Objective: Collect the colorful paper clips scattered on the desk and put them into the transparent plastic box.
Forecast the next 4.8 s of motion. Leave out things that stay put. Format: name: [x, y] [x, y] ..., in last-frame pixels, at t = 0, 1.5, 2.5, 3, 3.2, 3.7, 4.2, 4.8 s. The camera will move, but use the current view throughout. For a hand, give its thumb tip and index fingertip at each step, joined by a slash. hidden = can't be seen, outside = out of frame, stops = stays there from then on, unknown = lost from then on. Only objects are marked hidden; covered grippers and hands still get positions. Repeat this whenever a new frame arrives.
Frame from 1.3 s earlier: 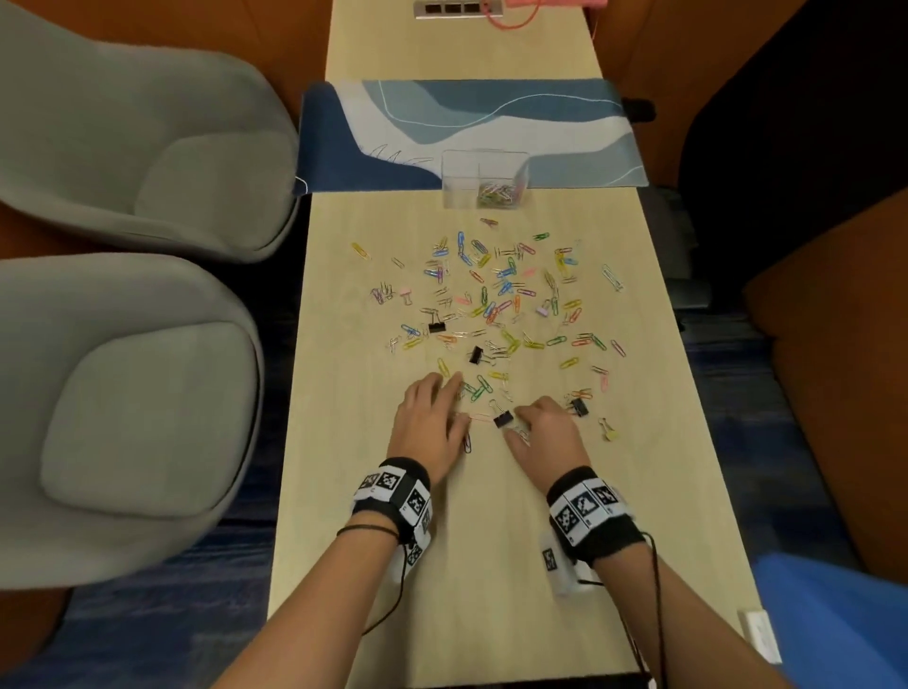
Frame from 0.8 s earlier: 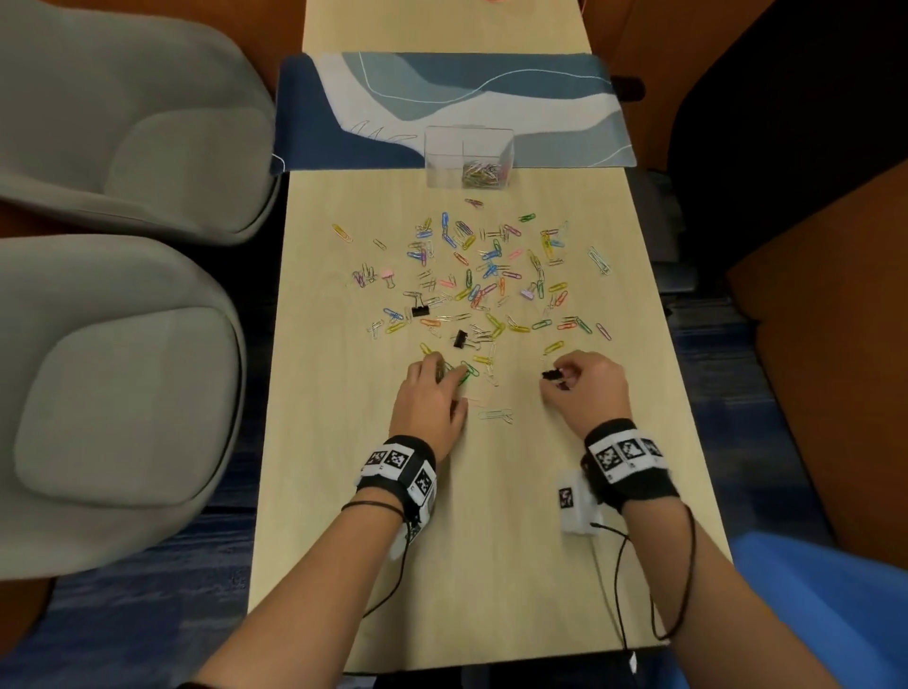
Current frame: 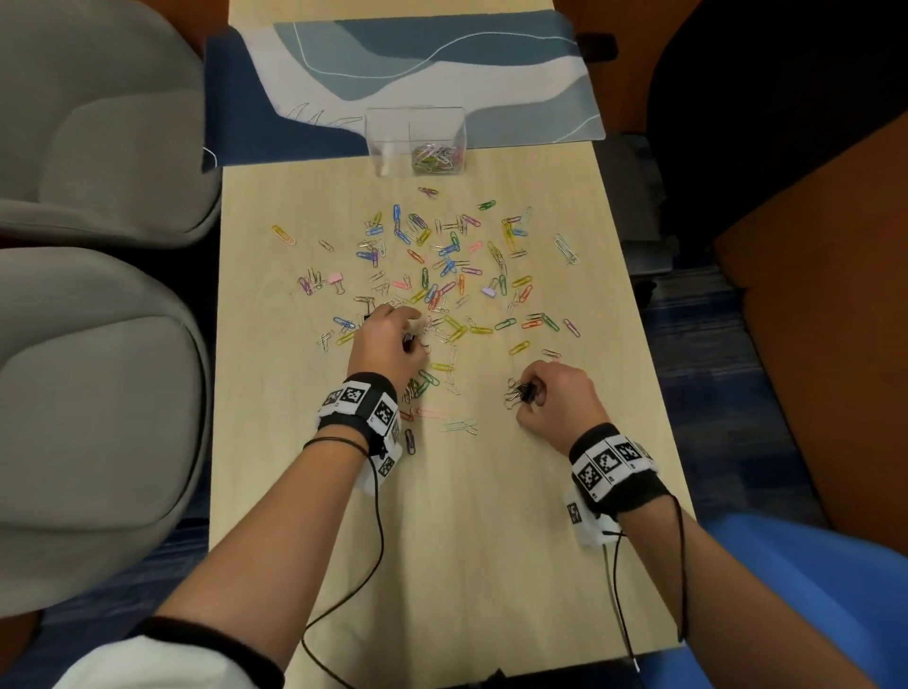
black binder clip: [409, 342] hidden hidden [539, 435] stops
black binder clip: [528, 391] [565, 404] stops
bunch of pink and white paper clips: hidden hidden [461, 358] [495, 88] [481, 59] [461, 92] [435, 139] hidden
left hand: [414, 344]/[419, 319] [419, 448]/[387, 393] [395, 361]/[396, 357] [404, 152]/[399, 143] [424, 102]/[419, 95] [440, 115]/[434, 108] [387, 127]/[395, 120] [318, 265]/[319, 232]
right hand: [527, 408]/[523, 389] [489, 422]/[492, 412] [464, 366]/[463, 364] [492, 111]/[493, 104] [474, 83]/[477, 81] [460, 99]/[463, 91] [461, 103]/[458, 99] [486, 210]/[474, 187]

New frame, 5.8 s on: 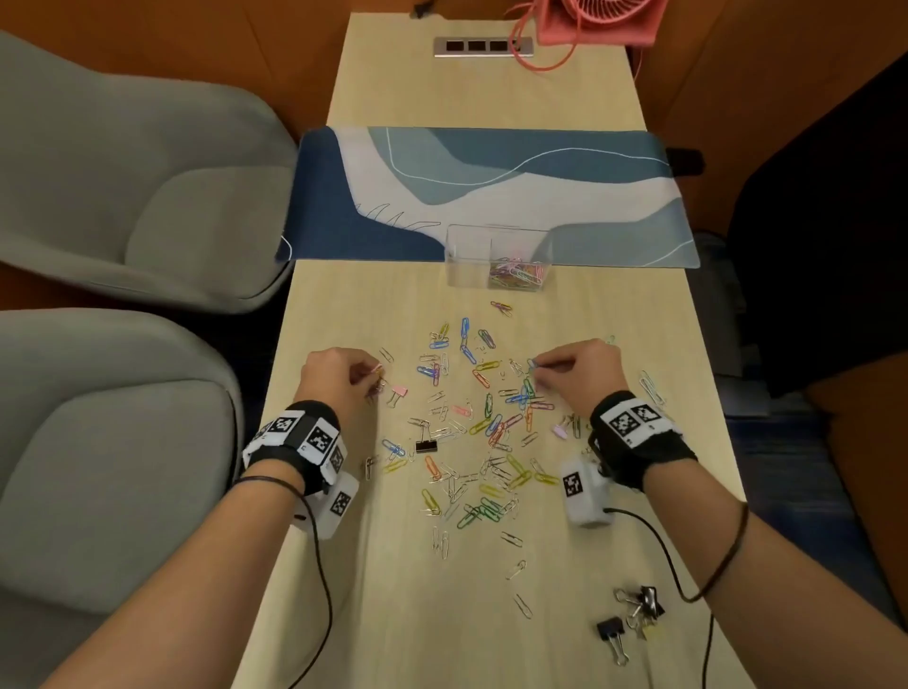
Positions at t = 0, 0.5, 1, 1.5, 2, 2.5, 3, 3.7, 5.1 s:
small bunch of orange and pink paper clips: [380, 372] [475, 233] [522, 244] hidden hidden hidden hidden hidden hidden
bunch of blue and pink paper clips: [532, 365] [569, 247] [569, 212] [517, 257] hidden hidden hidden hidden hidden
small bunch of mixed paper clips: hidden hidden hidden hidden hidden hidden [444, 338] [517, 221] hidden
small bunch of yellow paper clips: hidden hidden hidden hidden hidden hidden [497, 353] [573, 243] hidden
left hand: [378, 375]/[378, 375] [472, 243]/[474, 230] [524, 237]/[521, 234] [436, 256]/[449, 235] [438, 350]/[443, 321] [437, 370]/[443, 367] [441, 339]/[445, 332] [518, 213]/[515, 208] [430, 479]/[442, 468]
right hand: [538, 372]/[536, 365] [576, 252]/[576, 241] [575, 212]/[577, 203] [524, 247]/[519, 248] [494, 326]/[480, 304] [507, 375]/[483, 358] [508, 361]/[502, 355] [578, 249]/[578, 240] [642, 470]/[633, 436]

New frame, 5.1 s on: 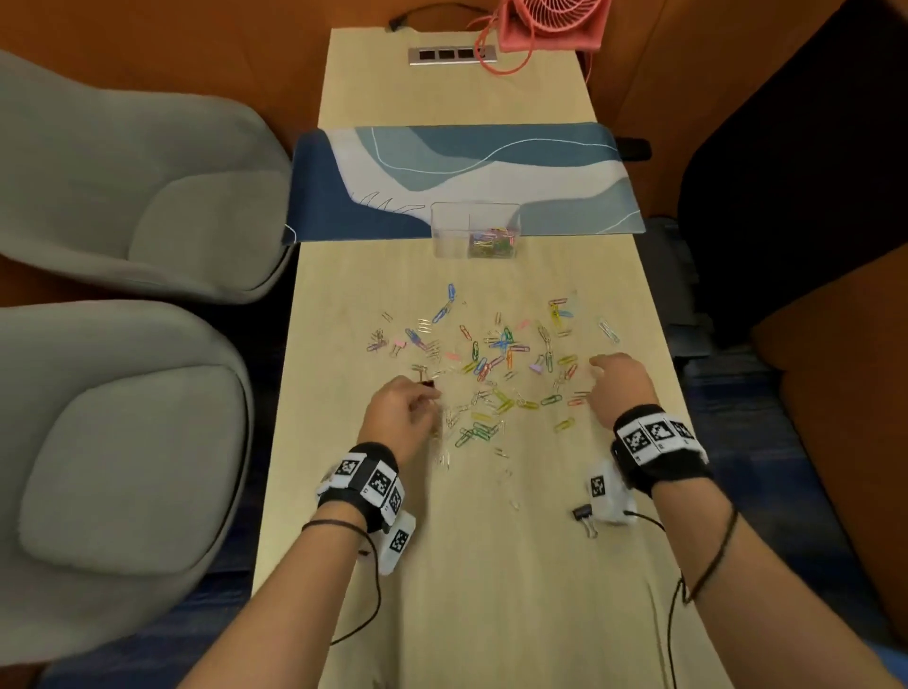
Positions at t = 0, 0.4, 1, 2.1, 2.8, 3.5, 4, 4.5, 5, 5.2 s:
small bunch of mixed paper clips: hidden hidden hidden [445, 413] [488, 198] [495, 223] hidden hidden hidden hidden
small bunch of green paper clips: hidden hidden hidden hidden [585, 196] [504, 208] [490, 228] hidden hidden hidden
left hand: [430, 407]/[440, 398] [457, 475]/[451, 437] [433, 445]/[438, 432] [438, 428]/[447, 418] [483, 216]/[481, 204] [488, 223]/[494, 211] [464, 307]/[478, 300] [456, 474]/[477, 437] [450, 468]/[464, 458] [446, 460]/[454, 437]
right hand: [602, 389]/[594, 366] [577, 434]/[572, 403] [504, 482]/[514, 448] [504, 459]/[492, 451] [590, 195]/[595, 184] [511, 206]/[503, 199] [504, 238]/[494, 237] [516, 525]/[519, 466] [500, 455]/[499, 440] [492, 431]/[504, 392]

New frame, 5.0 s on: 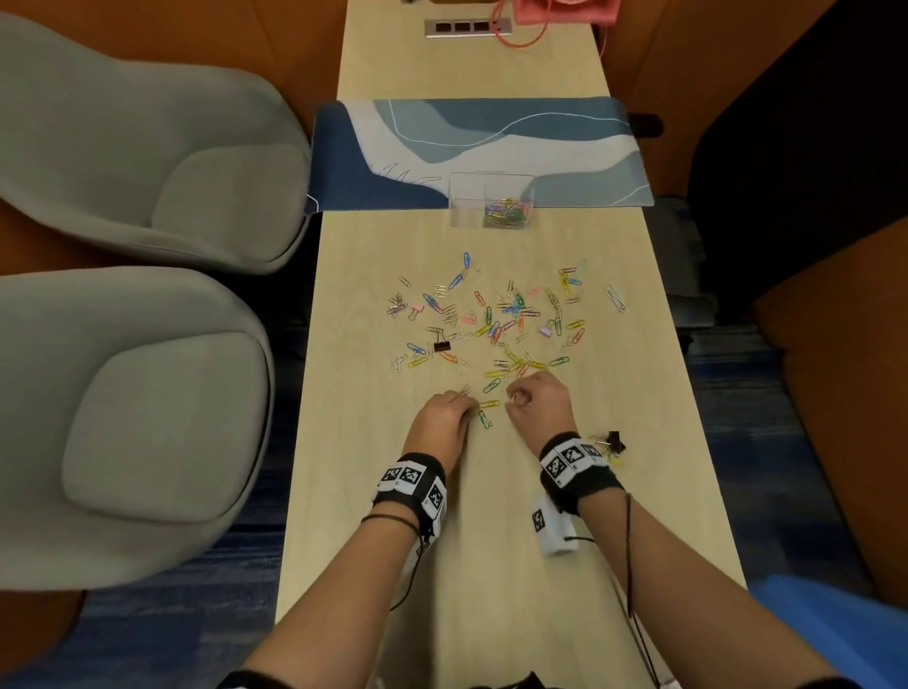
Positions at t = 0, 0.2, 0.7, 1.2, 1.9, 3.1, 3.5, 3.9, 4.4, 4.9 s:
bunch of green and silver paper clips: hidden hidden [461, 395] [465, 323] [501, 167] hidden hidden hidden hidden hidden
bunch of yellow and green paper clips: [514, 365] [508, 368] [501, 379] [525, 358] [545, 174] hidden hidden hidden hidden hidden
left hand: [466, 418]/[479, 410] [461, 411]/[469, 391] [460, 396]/[465, 391] [463, 328]/[461, 324] [500, 171]/[499, 165] [453, 241]/[462, 233] [401, 456]/[402, 438] [405, 483]/[393, 444] [477, 442]/[494, 405] [487, 426]/[486, 370]
right hand: [511, 409]/[510, 395] [504, 387]/[516, 352] [519, 387]/[509, 387] [523, 361]/[525, 361] [552, 173]/[549, 168] [502, 248]/[491, 248] [404, 636]/[410, 600] [424, 562]/[433, 558] [424, 676]/[405, 677] [507, 465]/[490, 451]

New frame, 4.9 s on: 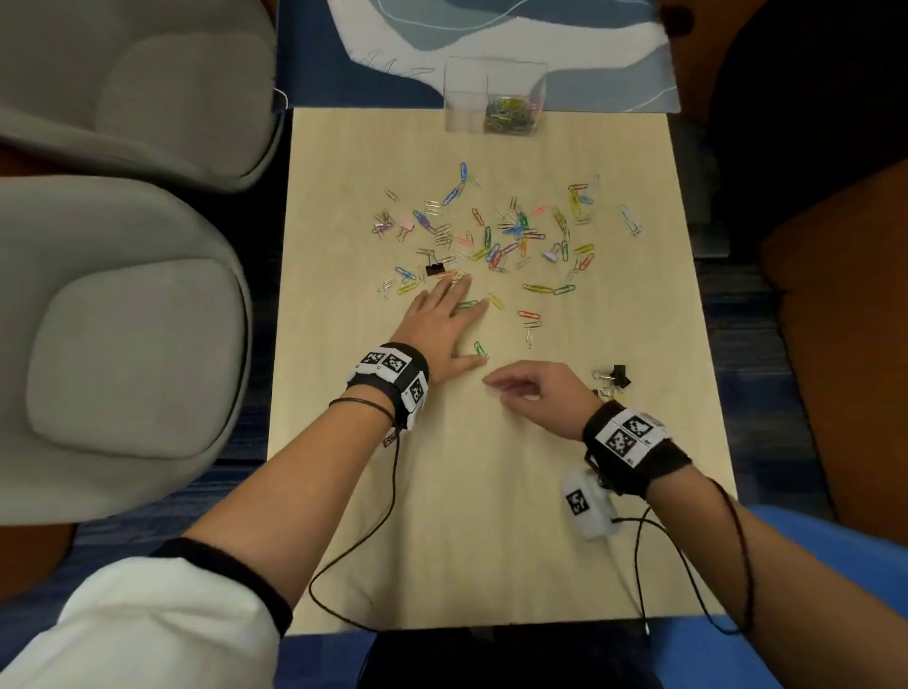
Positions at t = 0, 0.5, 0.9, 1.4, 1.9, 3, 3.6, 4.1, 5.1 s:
bunch of yellow, green and red paper clips: hidden hidden [537, 308] [532, 315] [529, 334] hidden [622, 143] [588, 6] [514, 90]
small bunch of mixed paper clips: hidden hidden hidden hidden hidden [478, 301] [492, 99] [529, 49] hidden
left hand: [485, 359]/[484, 298] [425, 249]/[406, 222] [430, 248]/[419, 225] [434, 335]/[409, 296] [480, 329]/[483, 300] [471, 304]/[479, 299] [488, 108]/[493, 93] [523, 53]/[529, 42] [497, 119]/[509, 109]
right hand: [506, 399]/[488, 384] [512, 368]/[500, 351] [577, 293]/[571, 275] [531, 345]/[525, 315] [542, 349]/[539, 316] [526, 318]/[512, 320] [627, 147]/[632, 139] [593, 12]/[598, 6] [530, 69]/[514, 64]

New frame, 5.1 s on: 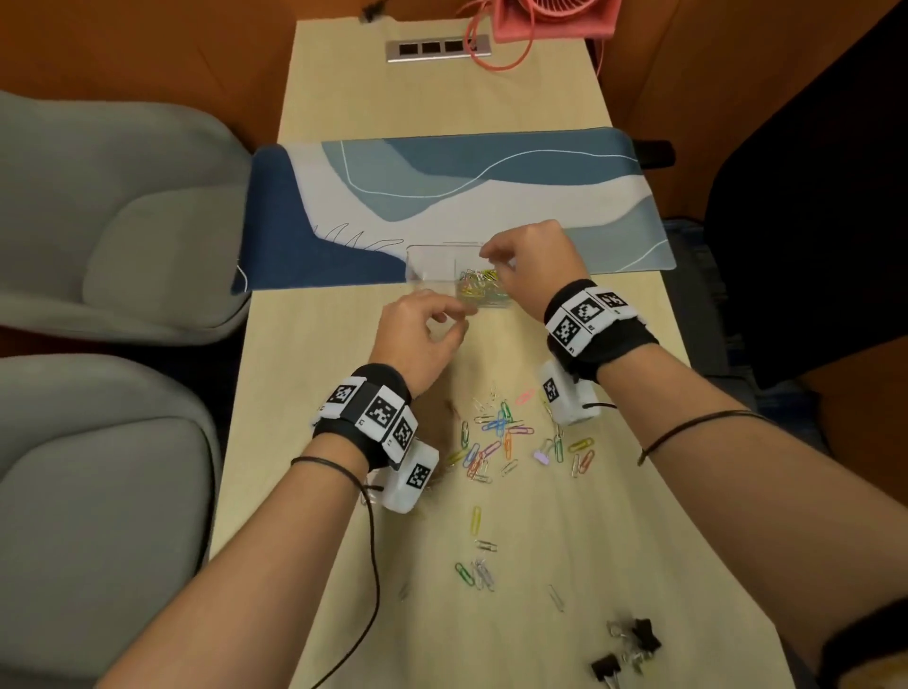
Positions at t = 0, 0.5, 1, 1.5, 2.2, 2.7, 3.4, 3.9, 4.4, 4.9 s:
bunch of red and white paper clips: hidden hidden [495, 550] [492, 554] [513, 528] [534, 525] [572, 294] [525, 227] [501, 227] [485, 283]
bunch of yellow and green paper clips: hidden hidden [463, 565] [463, 565] hidden hidden [473, 294] [493, 241] [493, 272] hidden
left hand: [462, 321]/[476, 311] [433, 515]/[453, 495] [420, 614]/[383, 538] [433, 567]/[437, 546] [467, 583]/[469, 553] [462, 546]/[469, 533] [463, 305]/[466, 288] [487, 253]/[489, 239] [487, 262]/[490, 249] [421, 369]/[441, 358]
right hand: [499, 261]/[481, 254] [514, 498]/[476, 478] [553, 620]/[569, 556] [490, 582]/[489, 529] [525, 540]/[527, 542] [539, 533]/[538, 528] [581, 299]/[569, 302] [529, 235]/[529, 229] [505, 228]/[500, 221] [511, 286]/[498, 279]

